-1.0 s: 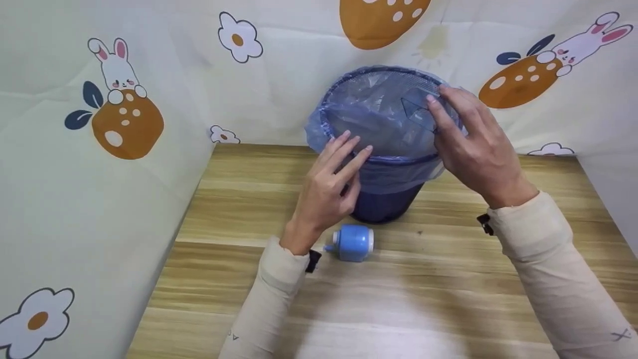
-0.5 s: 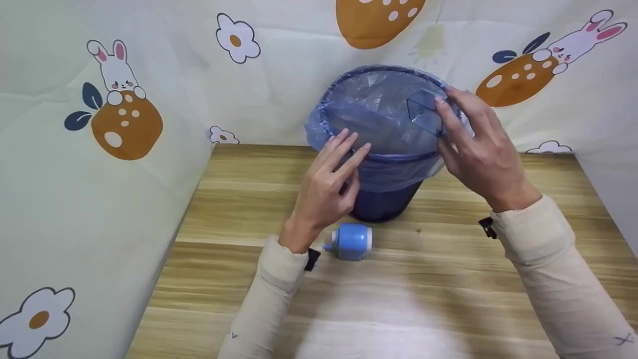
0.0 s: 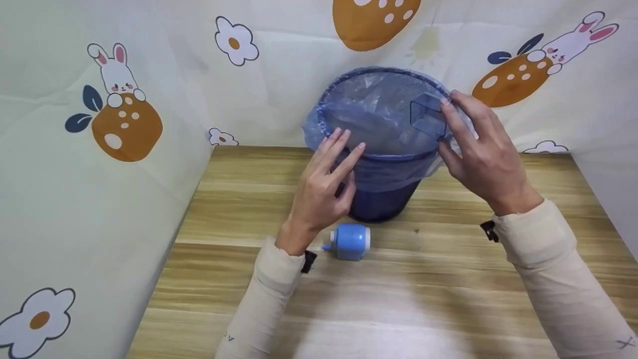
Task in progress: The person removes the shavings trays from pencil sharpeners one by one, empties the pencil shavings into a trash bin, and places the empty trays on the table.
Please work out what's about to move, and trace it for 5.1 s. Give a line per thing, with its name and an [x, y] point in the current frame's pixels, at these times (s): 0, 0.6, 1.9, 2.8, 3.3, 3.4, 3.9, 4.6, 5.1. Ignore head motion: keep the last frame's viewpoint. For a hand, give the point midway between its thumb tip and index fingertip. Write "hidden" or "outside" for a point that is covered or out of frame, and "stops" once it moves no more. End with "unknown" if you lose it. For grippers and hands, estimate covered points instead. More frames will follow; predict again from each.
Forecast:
clear plastic shavings tray: [430, 116] [438, 126] [470, 139] [465, 166] [454, 188] [453, 191] [448, 202] [444, 212] [441, 223]
left hand: [354, 162] [343, 167] [325, 175] [319, 183] [316, 186] [316, 186] [315, 189] [313, 192] [312, 194]
right hand: [439, 123] [447, 131] [476, 148] [472, 175] [461, 195] [460, 199] [456, 210] [450, 221] [447, 229]

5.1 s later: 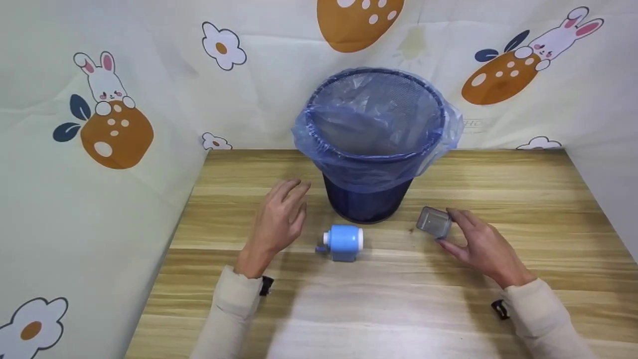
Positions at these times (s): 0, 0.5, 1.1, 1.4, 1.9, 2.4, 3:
clear plastic shavings tray: [434, 222] [431, 231] [430, 236] [430, 238] stops
right hand: [440, 228] [437, 236] [435, 240] [435, 241] [438, 244] stops

